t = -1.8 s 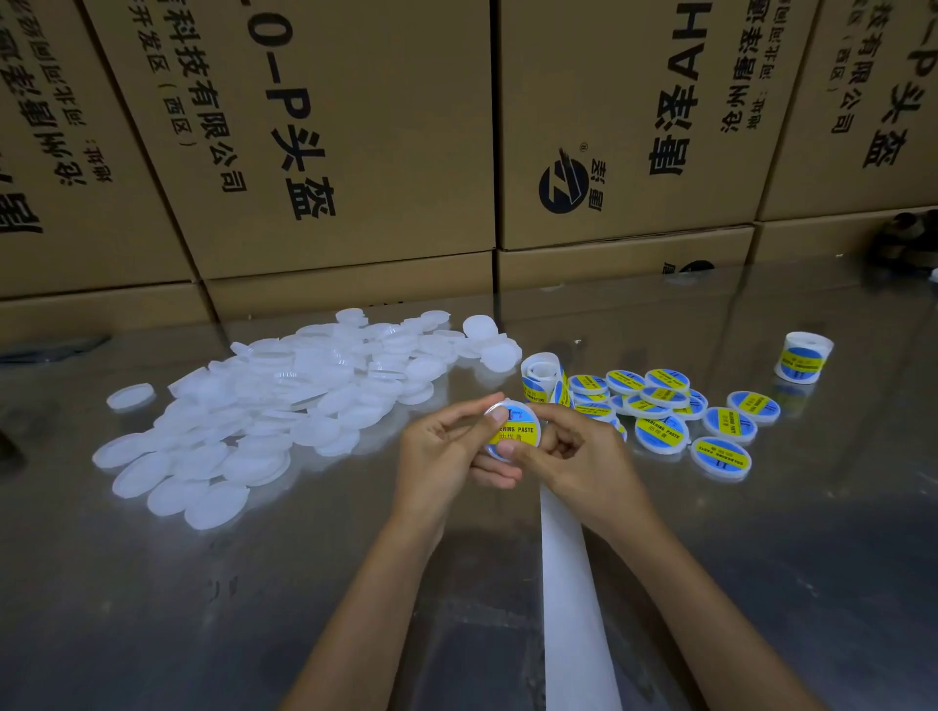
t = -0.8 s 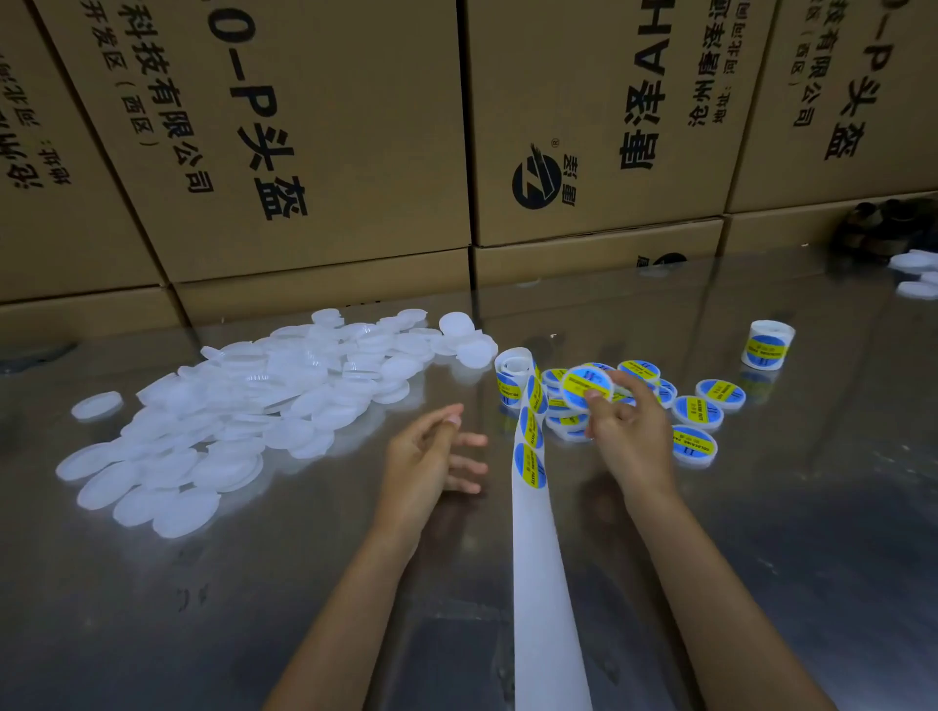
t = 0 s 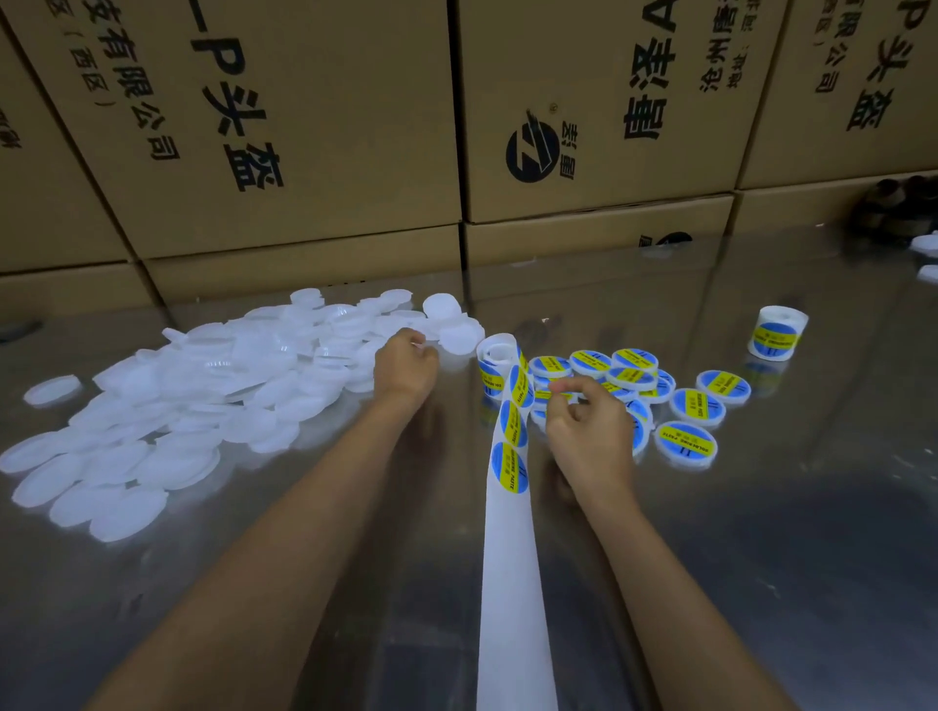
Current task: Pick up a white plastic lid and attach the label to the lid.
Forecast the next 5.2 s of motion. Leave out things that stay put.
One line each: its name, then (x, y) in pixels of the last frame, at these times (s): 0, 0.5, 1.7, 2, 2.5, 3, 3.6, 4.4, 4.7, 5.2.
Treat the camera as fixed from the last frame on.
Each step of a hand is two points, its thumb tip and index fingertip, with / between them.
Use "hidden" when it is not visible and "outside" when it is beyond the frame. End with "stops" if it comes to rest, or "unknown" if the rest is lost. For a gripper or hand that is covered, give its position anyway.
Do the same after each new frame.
white plastic lid: (424, 340) (450, 338) (463, 415) (459, 421) (456, 422) (462, 409) (472, 405) (476, 407) (473, 395) (486, 411)
round blue and yellow label: (509, 468) (509, 468) (491, 490) (491, 484) (499, 430) (494, 406) (482, 408) (479, 406) (473, 394) (485, 411)
left hand: (424, 351)/(422, 341) (449, 337)/(440, 343) (458, 424)/(462, 420) (452, 422)/(455, 423) (452, 426)/(456, 424) (453, 415)/(474, 403) (460, 416)/(489, 406) (454, 416)/(485, 414) (450, 407)/(482, 393) (475, 430)/(495, 408)
right hand: (564, 404)/(550, 391) (557, 397)/(547, 404) (477, 479)/(490, 448) (476, 474)/(492, 457) (495, 424)/(504, 416) (484, 408)/(500, 384) (465, 414)/(487, 390) (467, 414)/(490, 373) (460, 402)/(473, 396) (518, 380)/(513, 437)

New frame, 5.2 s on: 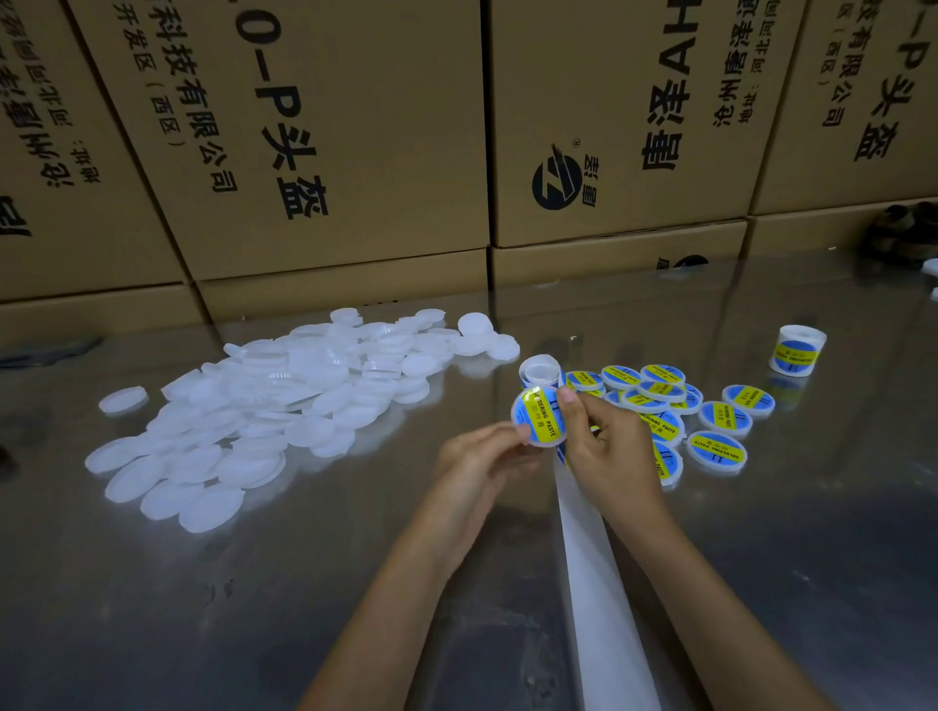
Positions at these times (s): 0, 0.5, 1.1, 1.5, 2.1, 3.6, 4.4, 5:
white plastic lid: (539, 416) (519, 433) (520, 437) (500, 435) (516, 430) hidden hidden hidden
white plastic lid: hidden hidden hidden hidden hidden (419, 385) (430, 373) (499, 422)
label roll with trailing backing strip: (541, 372) (541, 372) (541, 372) (541, 372) (541, 372) (541, 372) (548, 377) (537, 394)
round blue and yellow label: (539, 416) (519, 433) (520, 437) (500, 435) (516, 430) hidden hidden hidden
round blue and yellow label: (557, 456) (557, 456) (557, 456) (557, 456) (557, 456) (557, 456) (552, 456) (540, 491)
left hand: (531, 433)/(547, 414) (513, 425)/(499, 418) (530, 453)/(520, 405) (492, 412)/(489, 414) (522, 453)/(514, 404) (419, 395)/(418, 365) (439, 375)/(443, 375) (478, 425)/(492, 431)
right hand: (566, 389)/(564, 440) (506, 430)/(496, 410) (531, 405)/(500, 404) (492, 450)/(486, 404) (533, 403)/(505, 396) (595, 424)/(578, 405) (553, 440)/(544, 410) (519, 484)/(514, 446)

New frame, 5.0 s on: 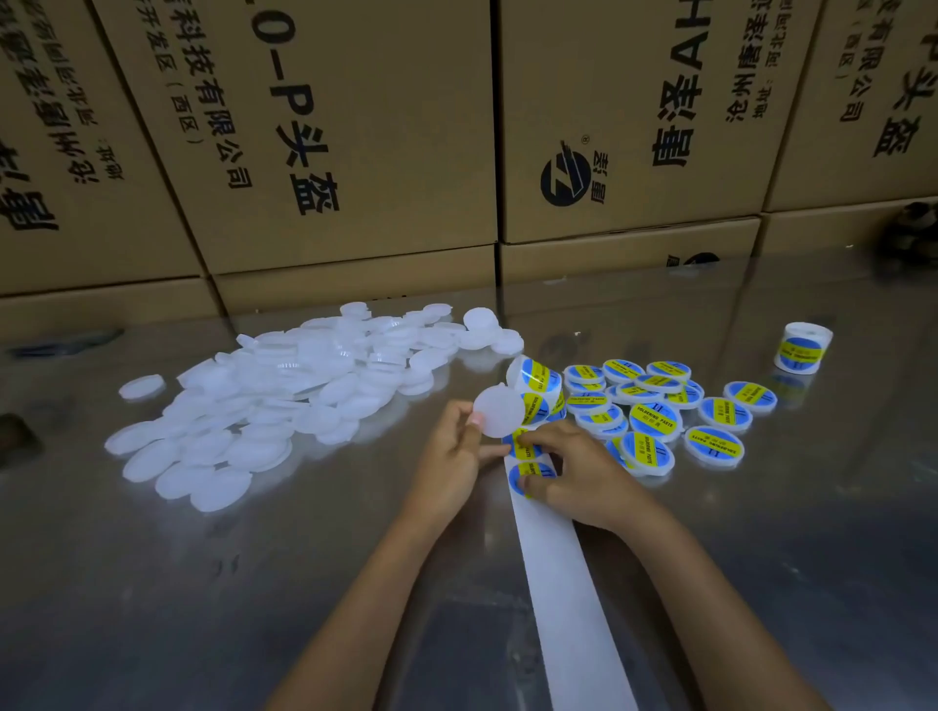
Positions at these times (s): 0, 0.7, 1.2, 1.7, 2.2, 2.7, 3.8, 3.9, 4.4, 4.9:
white plastic lid: (497, 412) (502, 423) (506, 413) (525, 413) (533, 416) (532, 412) (530, 436) (525, 434) (529, 429) (505, 436)
round blue and yellow label: (532, 478) (540, 480) (555, 426) (542, 412) (540, 416) (537, 413) (530, 436) (525, 434) (530, 429) (505, 436)
left hand: (476, 414)/(490, 421) (482, 423)/(496, 432) (488, 421)/(501, 424) (504, 425)/(521, 425) (513, 425)/(531, 424) (513, 423)/(530, 423) (543, 444)/(536, 399) (531, 432)/(528, 393) (530, 427)/(531, 390) (514, 418)/(495, 417)
right hand: (515, 474)/(512, 437) (541, 478)/(534, 460) (554, 428)/(562, 411) (534, 418)/(549, 396) (530, 423)/(544, 404) (529, 421)/(542, 395) (555, 400)/(566, 453) (555, 399)/(551, 447) (551, 405)/(529, 417) (530, 415)/(501, 414)

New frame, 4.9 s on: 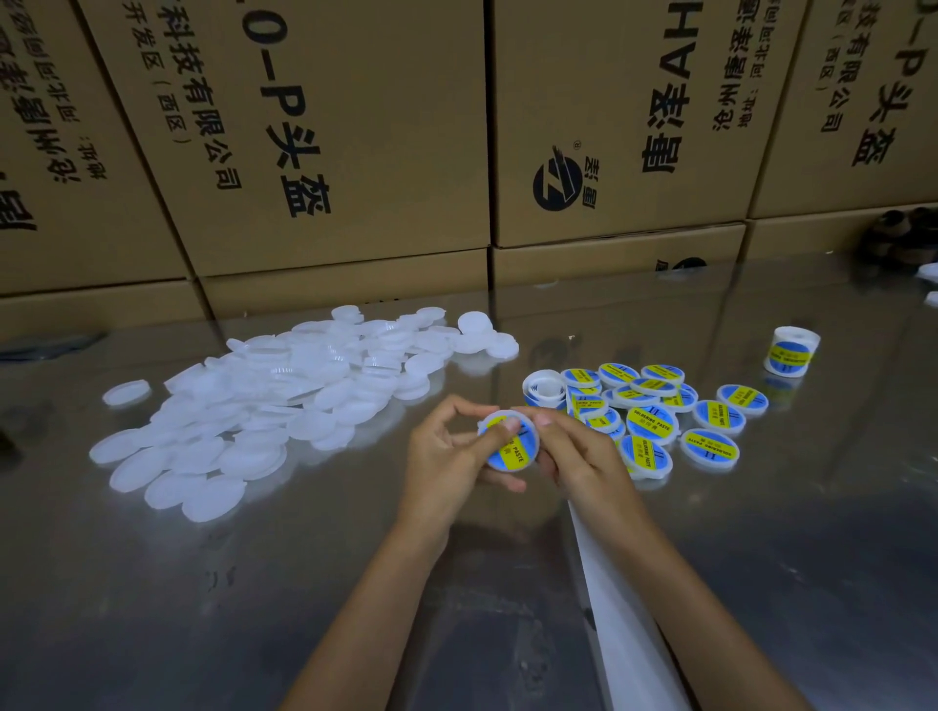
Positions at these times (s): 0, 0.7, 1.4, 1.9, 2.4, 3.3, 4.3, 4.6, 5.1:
white plastic lid: (509, 441) (532, 435) (595, 398) (643, 396) stops
white plastic lid: hidden hidden hidden hidden hidden (544, 398) (546, 424) (544, 423) (534, 428)
round blue and yellow label: (509, 441) (532, 435) (595, 398) (643, 396) stops
round blue and yellow label: (582, 474) (582, 474) (582, 474) (582, 474) (582, 474) (582, 474) (574, 470) (574, 464) (576, 453)
left hand: (516, 423)/(497, 422) (544, 451)/(518, 414) (543, 427)/(552, 393) (420, 394)/(424, 368) (431, 373)/(430, 349) (542, 397)/(542, 382) (547, 418)/(551, 405) (545, 419)/(551, 408) (536, 422)/(540, 415)
right hand: (533, 420)/(503, 419) (563, 409)/(540, 422) (600, 388)/(593, 376) (667, 404)/(657, 384) (642, 408)/(623, 397) (575, 411)/(567, 417) (573, 460)/(583, 443) (575, 453)/(577, 444) (577, 438)/(580, 432)

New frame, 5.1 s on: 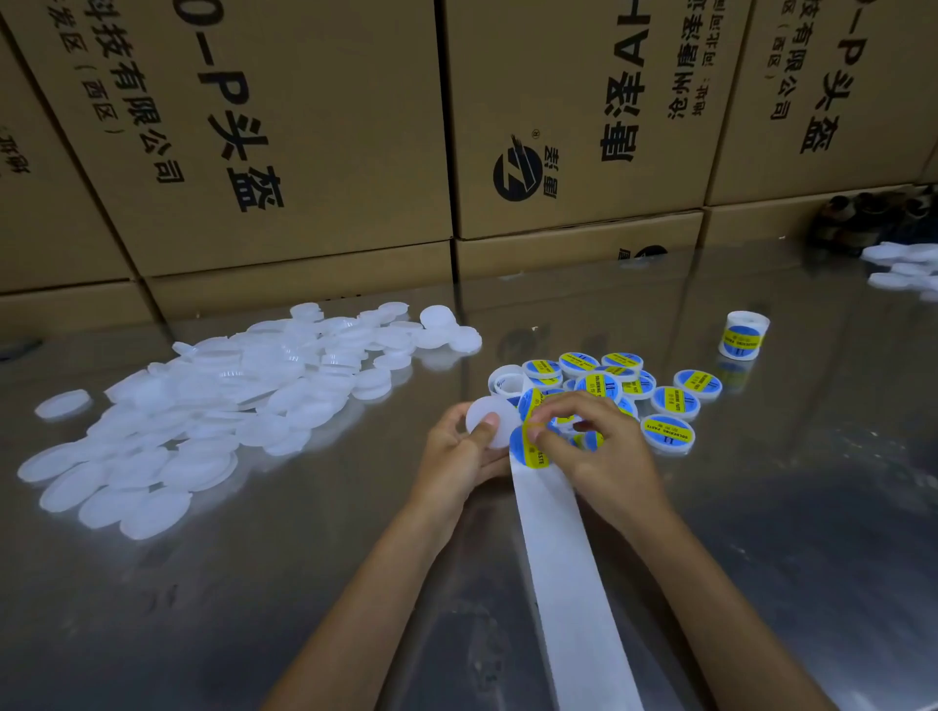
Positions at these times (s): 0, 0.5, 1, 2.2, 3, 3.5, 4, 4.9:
white plastic lid: (492, 422) (496, 407) (531, 414) (530, 408) (516, 415) (526, 429) (515, 435) (513, 427)
round blue and yellow label: (532, 446) (551, 405) (538, 417) (532, 407) (516, 415) (526, 429) (515, 435) (513, 427)
left hand: (493, 416)/(498, 409) (479, 408)/(499, 392) (509, 414)/(539, 404) (510, 407)/(547, 398) (513, 409)/(505, 385) (526, 417)/(520, 398) (504, 403)/(508, 413) (503, 410)/(496, 410)
right hand: (532, 431)/(533, 425) (540, 415)/(551, 388) (518, 418)/(537, 399) (524, 409)/(538, 406) (500, 425)/(516, 396) (538, 405)/(518, 401) (502, 426)/(501, 411) (511, 422)/(507, 398)

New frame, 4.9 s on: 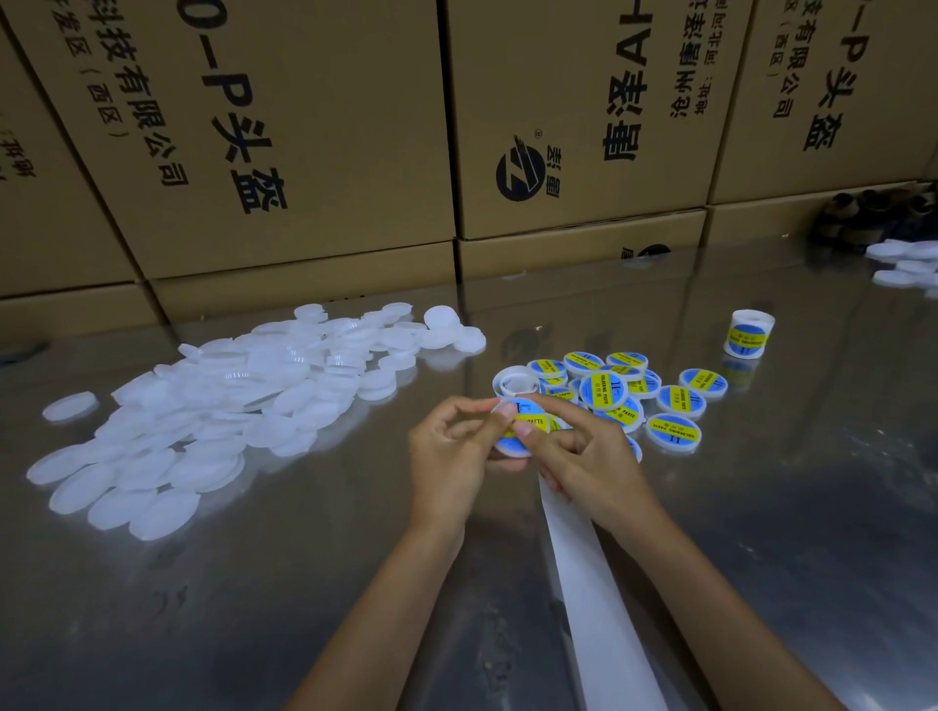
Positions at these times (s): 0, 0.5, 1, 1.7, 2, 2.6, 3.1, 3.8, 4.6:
white plastic lid: (520, 427) (532, 421) (513, 432) (535, 420) (527, 427) (619, 394) (608, 397) stops
white plastic lid: (377, 383) (377, 383) (377, 383) (377, 383) (377, 383) (377, 383) (377, 383) (377, 383) (403, 386)
round blue and yellow label: (520, 427) (532, 421) (513, 432) (535, 420) (527, 427) (619, 392) (608, 396) stops
left hand: (510, 409)/(503, 410) (539, 436)/(532, 388) (513, 412)/(502, 413) (530, 442)/(529, 390) (510, 415)/(521, 399) (468, 415)/(479, 396) (437, 434)/(452, 410) (402, 396)/(386, 371) (408, 405)/(405, 376)
right hand: (518, 422)/(514, 398) (552, 401)/(534, 394) (508, 447)/(501, 402) (542, 404)/(529, 389) (522, 420)/(521, 393) (635, 399)/(634, 376) (624, 410)/(628, 393) (547, 440)/(553, 413) (531, 446)/(537, 430)

